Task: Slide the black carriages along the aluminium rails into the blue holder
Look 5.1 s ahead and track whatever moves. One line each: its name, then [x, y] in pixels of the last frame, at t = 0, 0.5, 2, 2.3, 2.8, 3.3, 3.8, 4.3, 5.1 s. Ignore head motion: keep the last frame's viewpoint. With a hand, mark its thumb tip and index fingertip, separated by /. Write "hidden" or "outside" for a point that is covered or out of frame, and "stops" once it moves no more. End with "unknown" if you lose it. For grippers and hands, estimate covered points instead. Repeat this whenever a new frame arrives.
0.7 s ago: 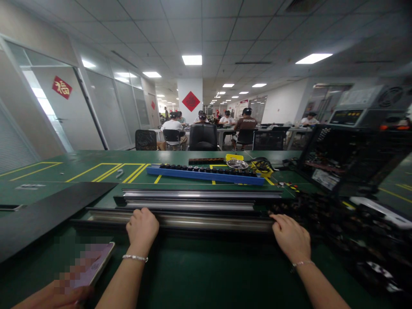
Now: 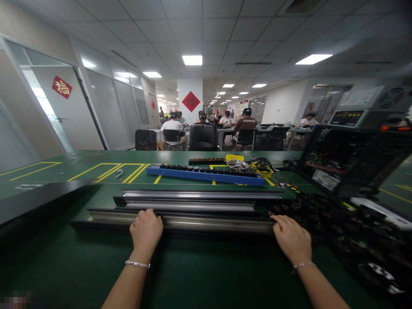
black carriage with metal contacts: hidden hidden [172, 218] [174, 218] [177, 218] [179, 218] [180, 217] [184, 216] [190, 215]
left hand: [157, 216]/[151, 213] [160, 216]/[154, 212] [174, 217]/[170, 211] [176, 217]/[171, 212] [180, 218]/[175, 212] [182, 218]/[178, 213] [183, 218]/[179, 212] [186, 218]/[183, 211] [190, 219]/[187, 211]
right hand: [279, 224]/[271, 217] [280, 224]/[272, 217] [279, 224]/[271, 218] [279, 225]/[271, 218] [278, 222]/[271, 217] [277, 220]/[272, 218] [276, 219]/[271, 217] [273, 216]/[270, 215] [272, 213]/[267, 212]

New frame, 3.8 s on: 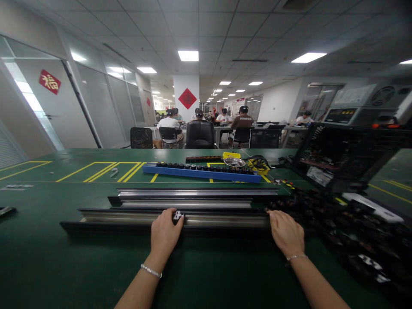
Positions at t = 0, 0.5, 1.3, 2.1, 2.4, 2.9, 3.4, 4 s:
black carriage with metal contacts: [178, 215] [182, 215] [187, 213] [195, 214] [201, 215] [203, 214] [209, 214] [218, 214]
left hand: [181, 216]/[176, 211] [184, 217]/[180, 210] [187, 217]/[184, 209] [193, 219]/[192, 210] [197, 220]/[197, 210] [200, 224]/[200, 211] [201, 225]/[202, 214] [201, 224]/[202, 214]
right hand: [272, 215]/[268, 213] [269, 212]/[266, 211] [268, 210]/[264, 209] [233, 216]/[229, 208] [210, 217]/[209, 208] [202, 213]/[202, 209] [207, 213]/[206, 209] [216, 214]/[214, 209]

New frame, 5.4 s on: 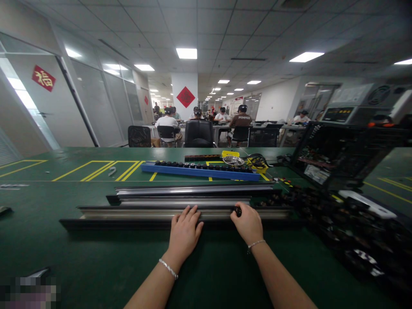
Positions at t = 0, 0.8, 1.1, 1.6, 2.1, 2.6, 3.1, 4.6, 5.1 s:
black carriage with metal contacts: [238, 211] [247, 211] [246, 211] [246, 211] [248, 211] [252, 211] [258, 211] [274, 211] [280, 211]
left hand: [201, 222]/[202, 213] [201, 222]/[200, 222] stops
right hand: [236, 212]/[235, 208] [244, 212]/[243, 207] [244, 212]/[243, 207] [244, 212]/[243, 207] [246, 212]/[245, 207] [249, 212]/[248, 206] [255, 212]/[254, 207] [271, 212]/[270, 206] [276, 212]/[275, 206]

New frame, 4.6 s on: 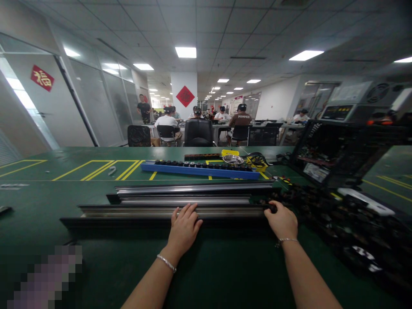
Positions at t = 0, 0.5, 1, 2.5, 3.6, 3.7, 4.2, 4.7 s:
black carriage with metal contacts: [273, 209] [279, 209] [284, 209] [296, 208] [312, 211] [313, 212] hidden hidden
right hand: [269, 210]/[269, 204] [275, 210]/[274, 204] [279, 210]/[278, 204] [289, 209]/[290, 205] [308, 214]/[308, 208] [310, 216]/[308, 208] [310, 220]/[305, 216] [265, 184]/[267, 177]

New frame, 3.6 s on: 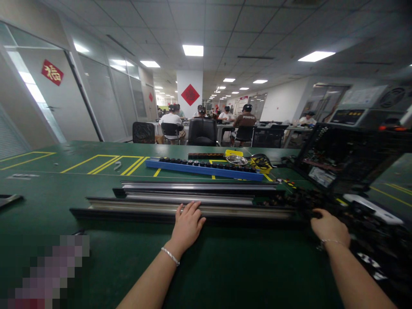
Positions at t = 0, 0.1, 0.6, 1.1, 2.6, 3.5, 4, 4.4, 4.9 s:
long blue holder with black carriages: [203, 169] [203, 169] [203, 169] [203, 169] [201, 168] [203, 164] [199, 189] [190, 211] [190, 211]
black carriage: hidden hidden hidden hidden hidden hidden hidden [286, 225] [278, 219]
long dark aluminium rail: [189, 213] [189, 213] [189, 213] [192, 206] [185, 203] [190, 193] [191, 186] [194, 191] [194, 191]
left hand: [203, 218]/[202, 218] [203, 217]/[202, 218] [203, 215]/[203, 217] [204, 212]/[204, 212] [208, 211]/[206, 208] [208, 200]/[207, 197] [193, 209]/[194, 199] [194, 220]/[192, 202] [193, 219]/[192, 203]
right hand: [313, 218]/[313, 212] [315, 220]/[313, 212] [315, 224]/[309, 220] [270, 186]/[272, 179] [217, 177]/[218, 167] [219, 174]/[221, 162] [219, 204]/[220, 187] [211, 227]/[212, 208] [210, 229]/[212, 208]

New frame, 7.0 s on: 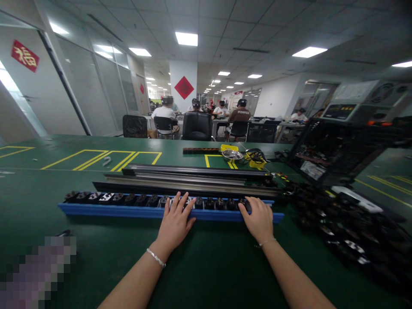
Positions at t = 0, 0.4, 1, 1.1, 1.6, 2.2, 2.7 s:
black carriage: [246, 205] [244, 205] [249, 205] [250, 205] [250, 204] [252, 203] [256, 204]
right hand: [241, 204]/[246, 198] [240, 204]/[242, 198] [246, 204]/[246, 201] [247, 203]/[246, 201] [245, 203]/[247, 199] [249, 204]/[251, 196] [251, 204]/[254, 197]

